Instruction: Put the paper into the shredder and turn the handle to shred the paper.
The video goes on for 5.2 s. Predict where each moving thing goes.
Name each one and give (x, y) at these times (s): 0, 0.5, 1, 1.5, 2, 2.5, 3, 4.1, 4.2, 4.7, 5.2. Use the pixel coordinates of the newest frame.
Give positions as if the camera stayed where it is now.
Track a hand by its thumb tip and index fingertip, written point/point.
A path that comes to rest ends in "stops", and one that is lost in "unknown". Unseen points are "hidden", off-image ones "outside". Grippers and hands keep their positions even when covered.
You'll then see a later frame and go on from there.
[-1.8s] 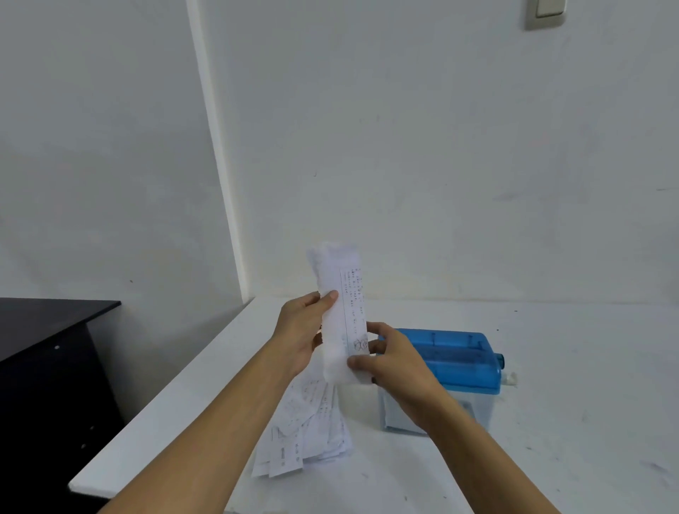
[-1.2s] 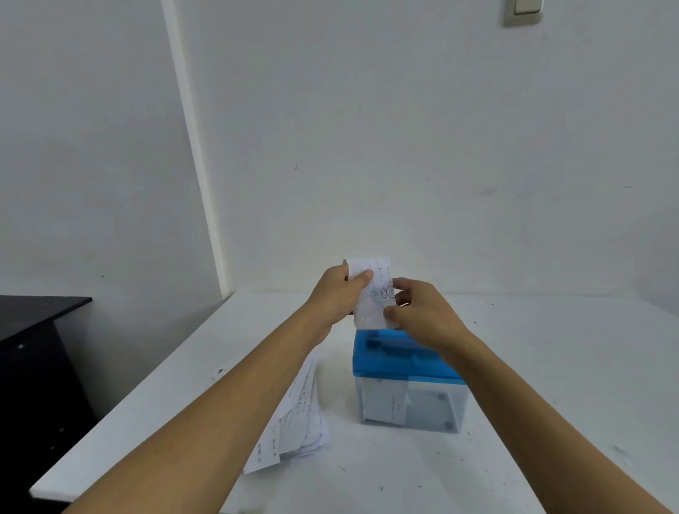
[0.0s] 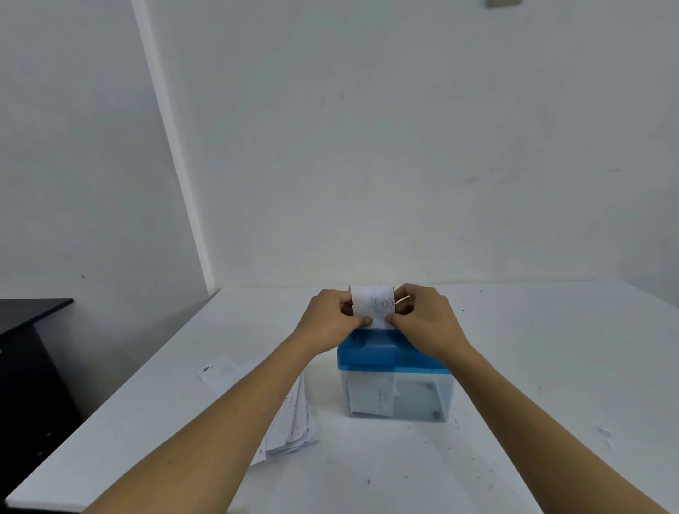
first bunch of handwritten paper strips: (372, 305) (374, 313) (375, 314) (378, 317) (371, 321) (370, 316) (373, 322) stops
shredder crank handle: (466, 356) (466, 356) (463, 361) (465, 377) (464, 332) (456, 326) (462, 381) (461, 377) (467, 385) (469, 306) (462, 347)
left hand: (369, 320)/(368, 299) (370, 318)/(367, 309) (371, 319)/(366, 313) (398, 325)/(376, 316) (400, 326)/(373, 316) (401, 325)/(369, 306) (405, 331)/(371, 314) (407, 330)/(372, 305) stops
right hand: (387, 316)/(390, 305) (456, 298)/(447, 298) (462, 396)/(444, 352) (464, 401)/(460, 381) (460, 350)/(485, 353) (428, 303)/(447, 310) (461, 355)/(455, 378) (457, 353)/(454, 381) (464, 353)/(464, 390) (454, 298)/(465, 311) (457, 349)/(454, 362)

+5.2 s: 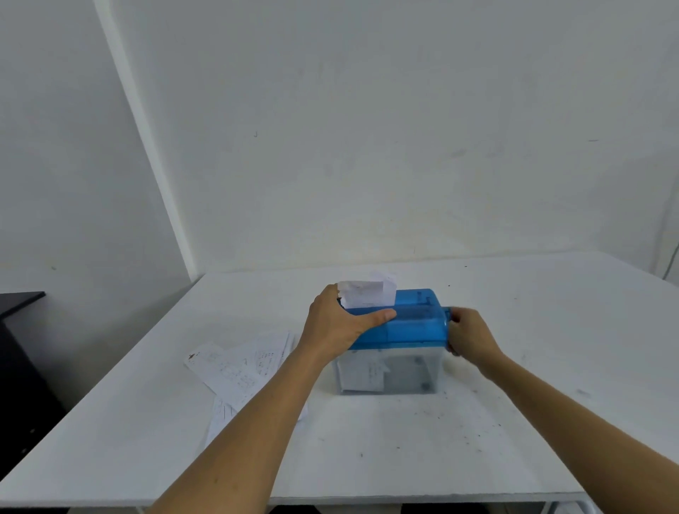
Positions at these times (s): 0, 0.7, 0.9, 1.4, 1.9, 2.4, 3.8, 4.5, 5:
paper strips with orange logo: (226, 374) (226, 374) (226, 374) (226, 374) (226, 374) (226, 374) (219, 390) (223, 377) (239, 345)
shredder crank handle: (450, 320) (461, 288) (448, 276) (449, 347) (463, 283) (456, 321) hidden hidden hidden
left hand: (391, 308)/(357, 285) (390, 310)/(360, 287) (390, 310)/(359, 288) (391, 308)/(362, 288) (390, 310)/(363, 287) (391, 309)/(362, 289) (236, 402)/(216, 375) (240, 393)/(206, 368) (223, 313)/(238, 350)
right hand: (444, 322)/(442, 334) (448, 296)/(459, 297) (435, 271)/(451, 267) (443, 329)/(438, 348) (450, 282)/(456, 297) (444, 312)/(441, 313) (236, 372)/(246, 358) (251, 379)/(250, 360) (257, 333)/(245, 320)

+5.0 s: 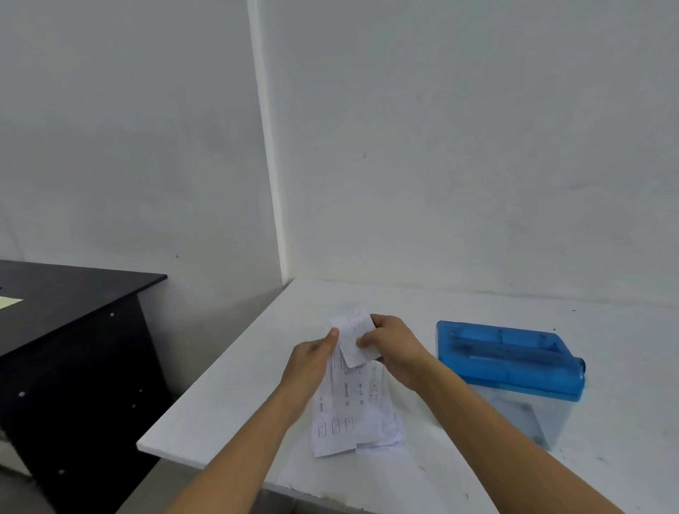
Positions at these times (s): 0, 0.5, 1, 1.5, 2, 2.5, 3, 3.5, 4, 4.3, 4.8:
paper strips with orange logo: (349, 355) (361, 325) (353, 368) (345, 378) (379, 316) (447, 288) (491, 287) (485, 283) (477, 318) stops
left hand: (338, 322)/(343, 360) (338, 322)/(349, 329) (344, 355)/(342, 357) (320, 375)/(308, 376) (378, 300)/(381, 304) (442, 275)/(442, 275) (481, 273)/(476, 268) (477, 266)/(475, 263) (463, 324)/(463, 307) (466, 330)/(464, 318) (461, 334)/(460, 332)
right hand: (362, 346)/(350, 331) (374, 335)/(368, 323) (364, 375)/(362, 359) (380, 382)/(375, 355) (388, 329)/(390, 291) (461, 293)/(454, 301) (501, 292)/(498, 287) (492, 300)/(492, 292) (491, 327)/(494, 328) (497, 323)/(503, 334) (497, 331)/(496, 337)

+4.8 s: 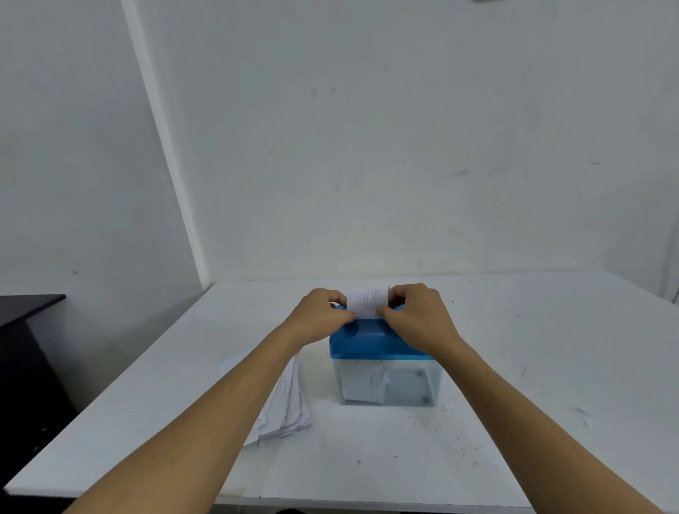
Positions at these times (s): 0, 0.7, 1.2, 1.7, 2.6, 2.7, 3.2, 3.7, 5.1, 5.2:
shredder crank handle: hidden (454, 340) (450, 350) (455, 343) (453, 326) (455, 340) (461, 365) (452, 293) (459, 318) (457, 302)
left hand: (354, 315)/(354, 313) (359, 307)/(361, 304) (359, 308)/(359, 306) (378, 312)/(358, 297) (382, 313)/(362, 296) stops
right hand: (384, 307)/(383, 313) (458, 362)/(442, 320) (439, 378)/(437, 337) (468, 370)/(471, 363) (431, 305)/(440, 320) (443, 326)/(440, 337) (453, 350)/(470, 381) (442, 281)/(449, 279) (462, 304)/(461, 324) (458, 283)/(457, 297)

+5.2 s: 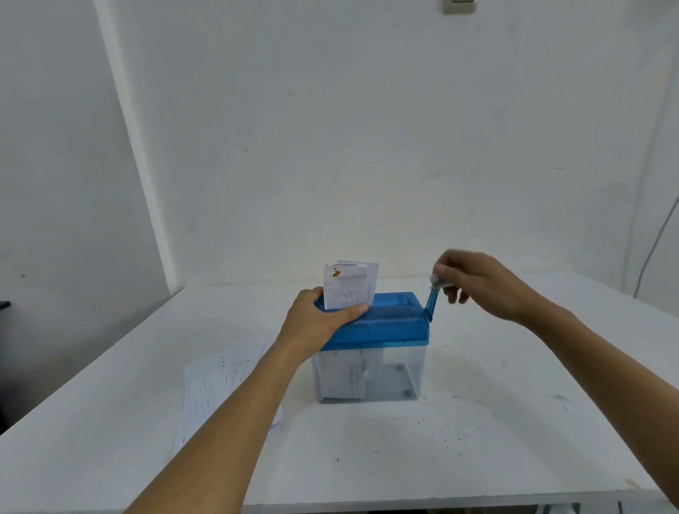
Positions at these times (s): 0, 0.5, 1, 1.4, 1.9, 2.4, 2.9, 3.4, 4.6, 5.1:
third bunch of white paper strips: hidden hidden hidden hidden hidden hidden hidden (217, 386) (205, 397) (204, 365)
shredder crank handle: (436, 286) (429, 301) (437, 355) (440, 308) (423, 282) (428, 346) (438, 296) (423, 294) stops
left hand: (364, 300)/(338, 285) (368, 306)/(341, 286) (372, 304)/(341, 292) (368, 309)/(345, 294) (366, 310)/(346, 293) (368, 307)/(346, 294) (366, 309)/(345, 293) (366, 306)/(346, 293) (184, 396)/(194, 374) (186, 370)/(182, 361)
right hand: (436, 267)/(436, 282) (411, 269)/(426, 298) (434, 336)/(445, 363) (432, 298)/(443, 308) (419, 254)/(426, 268) (423, 335)/(427, 355) (430, 283)/(446, 307) (414, 275)/(415, 277) (190, 408)/(224, 378) (225, 374)/(229, 379)

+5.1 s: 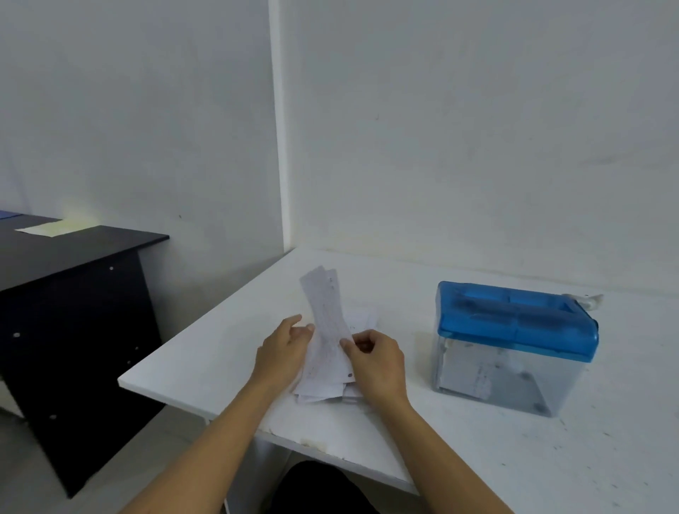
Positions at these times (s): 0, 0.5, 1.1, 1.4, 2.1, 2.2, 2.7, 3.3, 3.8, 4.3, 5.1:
third bunch of white paper strips: (328, 323) (340, 328) (334, 328) (330, 336) (328, 303) (336, 282) (527, 247) (554, 284) (552, 285) (550, 289) (549, 295)
shredder crank handle: (586, 303) (586, 303) (586, 303) (586, 303) (586, 303) (586, 303) hidden hidden hidden (573, 304) (570, 357)
left hand: (309, 323)/(303, 315) (330, 321)/(330, 329) (312, 308)/(325, 323) (316, 310)/(331, 327) (339, 325)/(339, 310) (341, 312)/(345, 296) (508, 248)/(505, 236) (524, 292)/(515, 297) (528, 293)/(512, 299) (523, 294)/(512, 298) (569, 329)/(511, 302)
right hand: (344, 337)/(346, 342) (365, 329)/(362, 329) (356, 336)/(354, 321) (357, 336)/(350, 318) (351, 321)/(351, 315) (360, 308)/(358, 301) (536, 229)/(528, 241) (560, 281)/(562, 295) (555, 289)/(558, 290) (584, 345)/(567, 290) (548, 367)/(552, 352)

